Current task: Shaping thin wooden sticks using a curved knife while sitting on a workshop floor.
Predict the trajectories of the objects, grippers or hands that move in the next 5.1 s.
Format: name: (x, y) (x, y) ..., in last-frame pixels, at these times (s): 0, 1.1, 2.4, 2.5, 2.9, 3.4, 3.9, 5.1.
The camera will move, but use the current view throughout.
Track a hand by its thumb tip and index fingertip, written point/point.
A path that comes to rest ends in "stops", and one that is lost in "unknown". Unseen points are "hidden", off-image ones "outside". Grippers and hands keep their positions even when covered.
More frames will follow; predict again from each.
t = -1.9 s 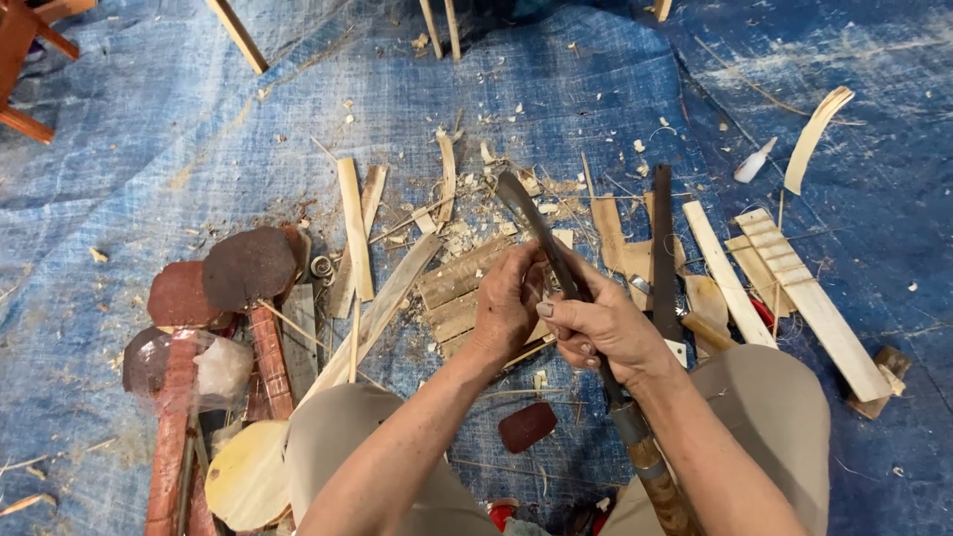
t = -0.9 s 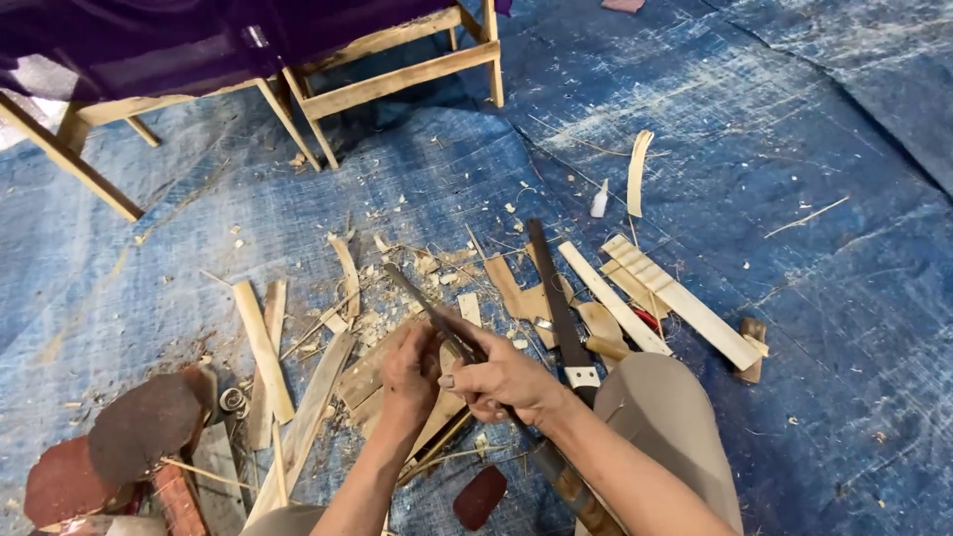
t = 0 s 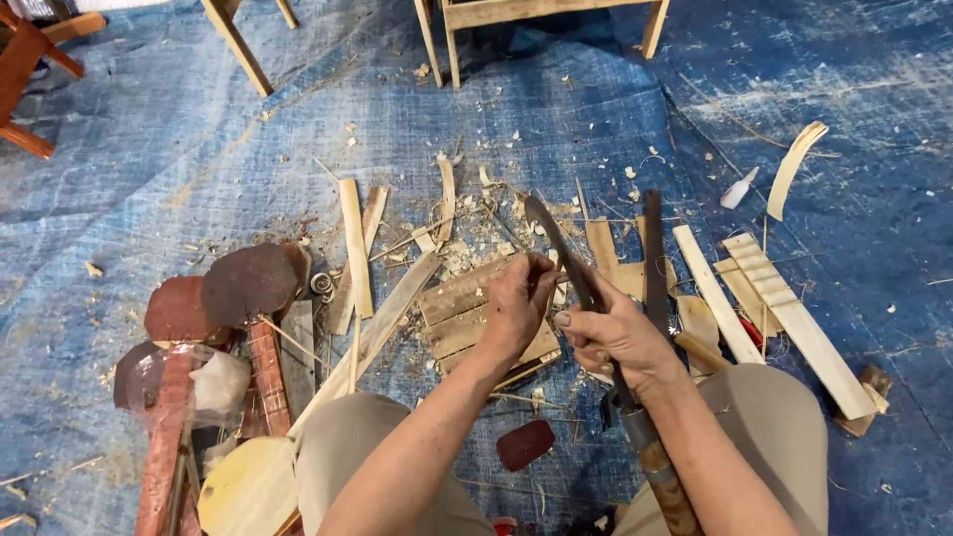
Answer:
curved knife with long wooden handle: (616, 380) (595, 391) (613, 422) (614, 417) (601, 417) (592, 433) (597, 429) (533, 447)
thin pale bamboo stick: (554, 278) (537, 276) (450, 235) (433, 239) (436, 247) (421, 269) (218, 335) (402, 319)
thin split bamboo strip: hidden hidden hidden hidden hidden hidden (333, 510) (569, 254)
left hand: (557, 275)/(552, 267) (535, 242)/(541, 236) (347, 154)/(382, 138) (313, 148)/(353, 137) (325, 161)/(359, 144) (276, 188)/(329, 166) (36, 285)/(54, 263) (266, 245)/(290, 228)
right hand: (557, 319)/(564, 260) (539, 332)/(548, 301) (509, 348)/(524, 284) (523, 348)/(529, 296) (529, 340)/(518, 312) (520, 359)/(523, 360) (552, 376)/(577, 361) (476, 371)/(487, 336)

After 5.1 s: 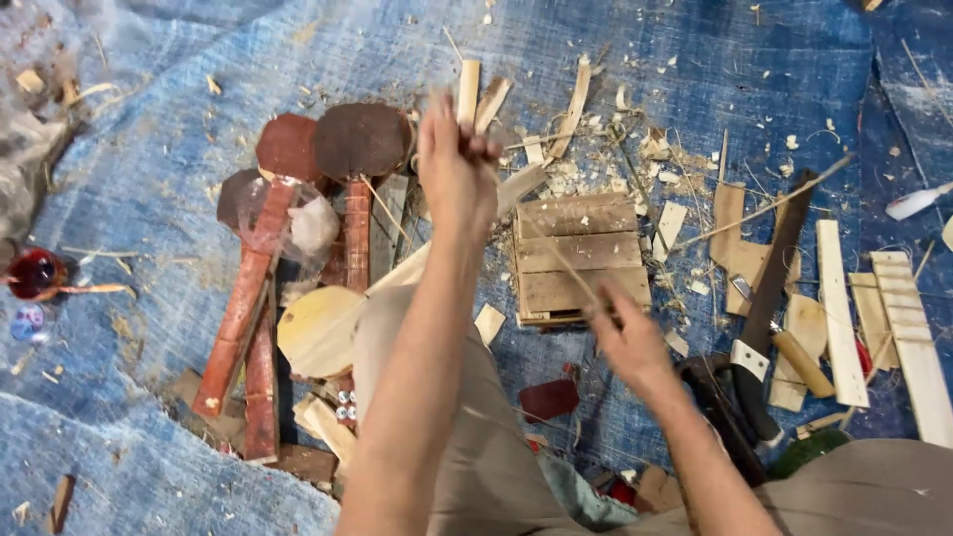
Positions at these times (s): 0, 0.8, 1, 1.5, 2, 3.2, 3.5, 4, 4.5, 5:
curved knife with long wooden handle: (703, 395) (703, 395) (664, 402) (768, 370) outside (832, 254) (877, 236) outside outside (825, 257)
thin pale bamboo stick: (533, 226) (674, 99) (617, 122) (618, 178) (752, 198) (671, 189) (666, 192) (629, 215) (610, 211) (678, 165)
left hand: (432, 102)/(454, 92) (603, 225)/(616, 232) (560, 231)/(562, 209) (526, 254)/(534, 241) (594, 272)/(602, 270) (528, 259)/(537, 251) (523, 258)/(531, 249) (497, 257)/(510, 249) (479, 246)/(492, 238) (540, 241)/(547, 235)
right hand: (586, 303)/(601, 272) (645, 339)/(674, 325) (636, 360)/(662, 336) (745, 281)/(736, 249) (636, 313)/(641, 261) (601, 272)/(604, 225) (617, 259)/(616, 217) (725, 220)/(723, 189) (737, 211)/(732, 186) (597, 275)/(598, 225)

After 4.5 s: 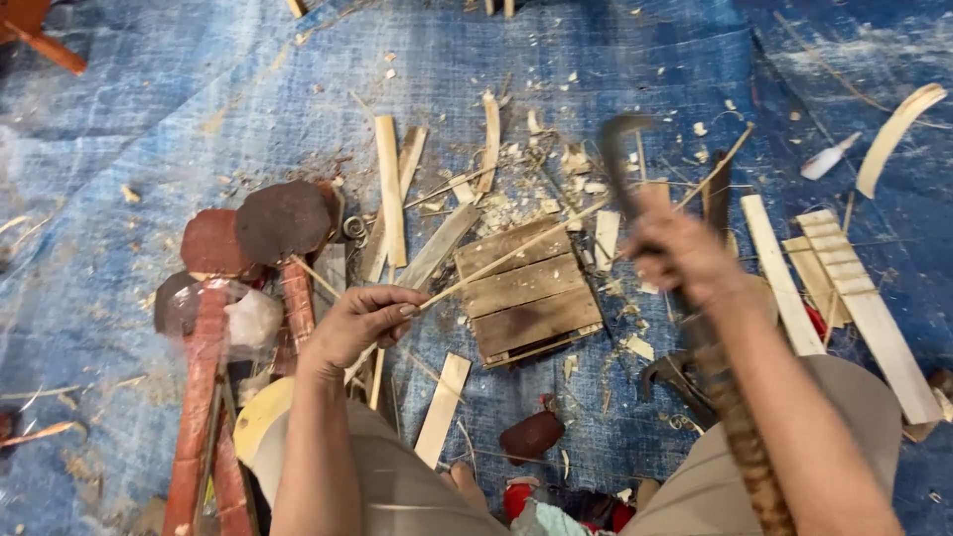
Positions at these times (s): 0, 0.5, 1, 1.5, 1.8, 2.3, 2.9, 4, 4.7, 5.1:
curved knife with long wooden handle: (688, 316) (589, 384) (657, 335) (593, 373) (688, 330) (601, 381) (682, 340) (620, 362) (731, 325) (584, 407)
thin pale bamboo stick: (524, 247) (578, 190) (568, 232) (589, 214) (556, 248) (575, 234) (528, 225) (566, 226) (507, 268) (583, 202)
left hand: (406, 310)/(417, 299) (470, 288)/(475, 281) (459, 304)/(472, 298) (468, 299)/(478, 291) (444, 310)/(456, 301) (453, 307)/(465, 300) (440, 319)/(454, 293) (460, 316)/(469, 302) (426, 329)/(443, 318) (472, 306)/(482, 295)
right hand: (638, 224)/(629, 201) (520, 316)/(516, 264) (606, 247)/(610, 210) (529, 304)/(522, 265) (644, 233)/(645, 192) (531, 309)/(523, 267) (642, 249)/(636, 199) (561, 276)/(565, 229) (709, 227)/(709, 173) (514, 331)/(520, 276)

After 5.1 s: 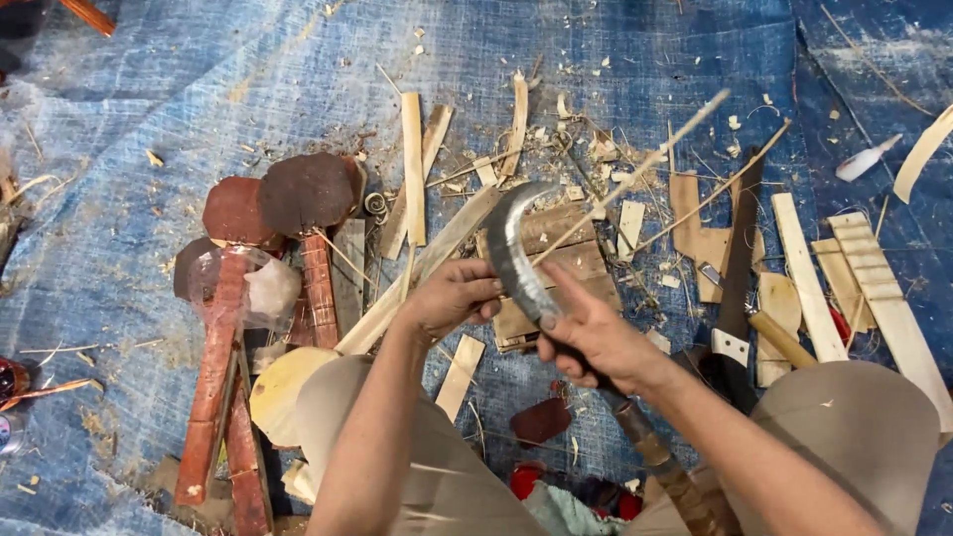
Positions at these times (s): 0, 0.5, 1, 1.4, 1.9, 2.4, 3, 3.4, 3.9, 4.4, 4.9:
curved knife with long wooden handle: (610, 393) (649, 373) (847, 339) (625, 397) (719, 339) (638, 384) (744, 325) (673, 370) (620, 389) (756, 335) (621, 394)
thin pale bamboo stick: (618, 191) (625, 217) (609, 233) (634, 200) (596, 242) (589, 205) (574, 249) (584, 227) (637, 213) (565, 214) (645, 212)
left hand: (496, 288)/(507, 278) (502, 297)/(514, 287) (474, 304)/(495, 297) (501, 291)/(515, 283) (470, 299)/(487, 289) (472, 287)/(487, 278) (458, 300)/(471, 295) (478, 292)/(495, 277) (503, 293)/(517, 278) (461, 293)/(479, 279) (508, 289)/(519, 286)
right hand: (541, 314)/(548, 260) (587, 285)/(583, 242) (842, 226)/(840, 172) (559, 318)/(568, 262) (679, 231)/(682, 190) (574, 295)/(581, 236) (714, 222)/(719, 179) (622, 270)/(626, 219) (554, 312)/(560, 262) (725, 229)/(726, 173) (553, 320)/(556, 264)

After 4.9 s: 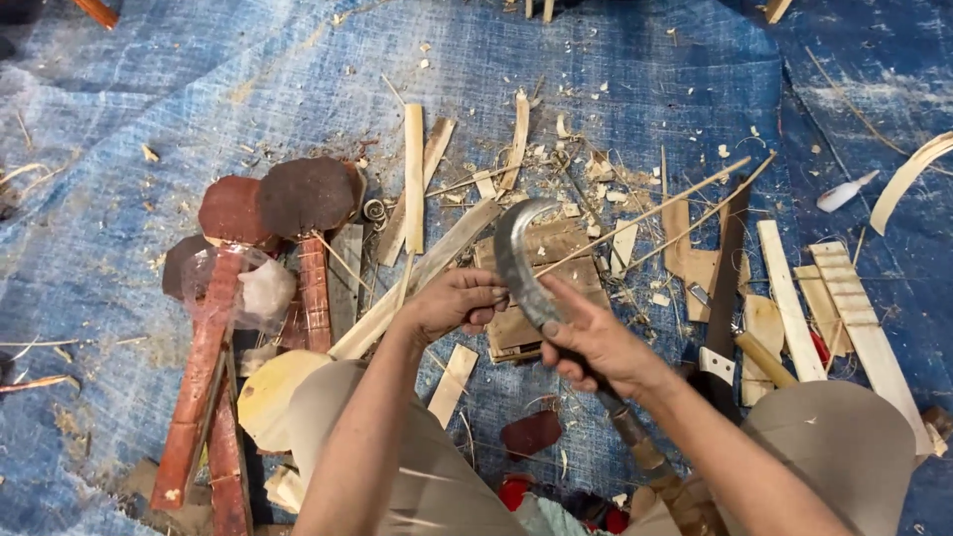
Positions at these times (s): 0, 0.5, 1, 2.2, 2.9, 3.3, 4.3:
curved knife with long wooden handle: (608, 395) (736, 338) (600, 408) (602, 382) (644, 364) (659, 359) (661, 358)
thin pale bamboo stick: (633, 220) (554, 240) (641, 238) (509, 282) (472, 292) stops
left hand: (500, 292)/(510, 290) (443, 299)/(457, 290) (494, 309)/(507, 303) (503, 286)/(510, 280) (494, 279)/(501, 270) (493, 280)/(502, 269) (486, 282)/(492, 272)
right hand: (544, 322)/(547, 269) (717, 237)/(720, 196) (539, 337)/(546, 280) (547, 307)/(552, 265) (597, 279)/(629, 214) (616, 268)/(630, 217) (617, 271)/(624, 227)

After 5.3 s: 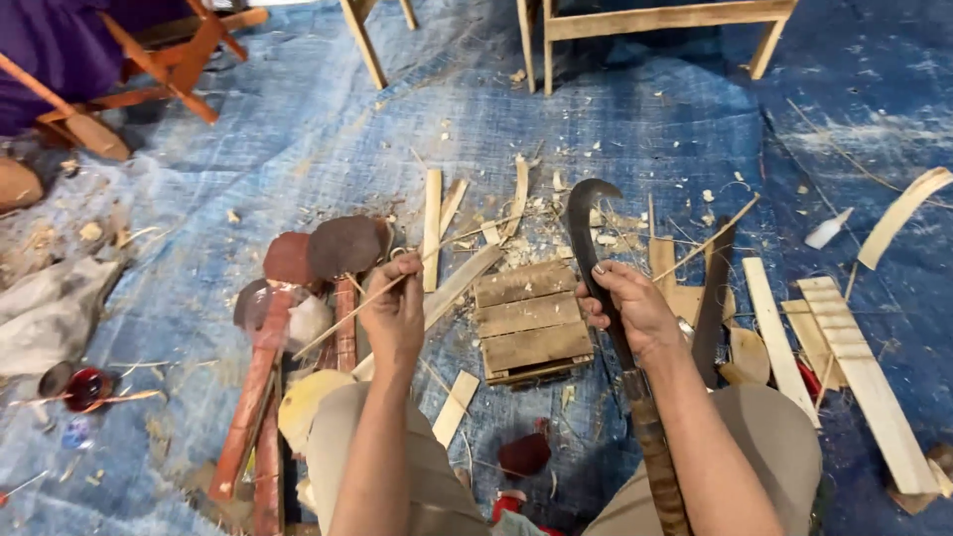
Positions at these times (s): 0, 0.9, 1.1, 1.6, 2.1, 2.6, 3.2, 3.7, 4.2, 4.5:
curved knife with long wooden handle: (625, 362) (616, 420) (613, 426) (609, 349) (616, 294) (636, 293) (647, 293) (654, 291) (650, 301) (668, 317)
thin pale bamboo stick: (432, 253) (488, 266) (495, 252) (514, 188) (521, 175) (580, 166) (526, 193) (528, 195) (520, 196) (511, 196)
left hand: (415, 271)/(414, 274) (415, 302)/(401, 299) (414, 289)/(399, 286) (432, 227)/(427, 227) (457, 191)/(449, 193) (546, 204)/(533, 158) (508, 204)/(514, 209) (504, 203)/(518, 209) (503, 209)/(510, 203) (491, 211)/(502, 208)
right hand: (596, 267)/(598, 271) (570, 296)/(557, 263) (564, 293)/(558, 238) (565, 216)/(566, 171) (575, 187)/(573, 157) (608, 193)/(607, 159) (609, 196)/(607, 176) (618, 193)/(616, 190) (612, 201)/(608, 206) (614, 215)/(613, 226)

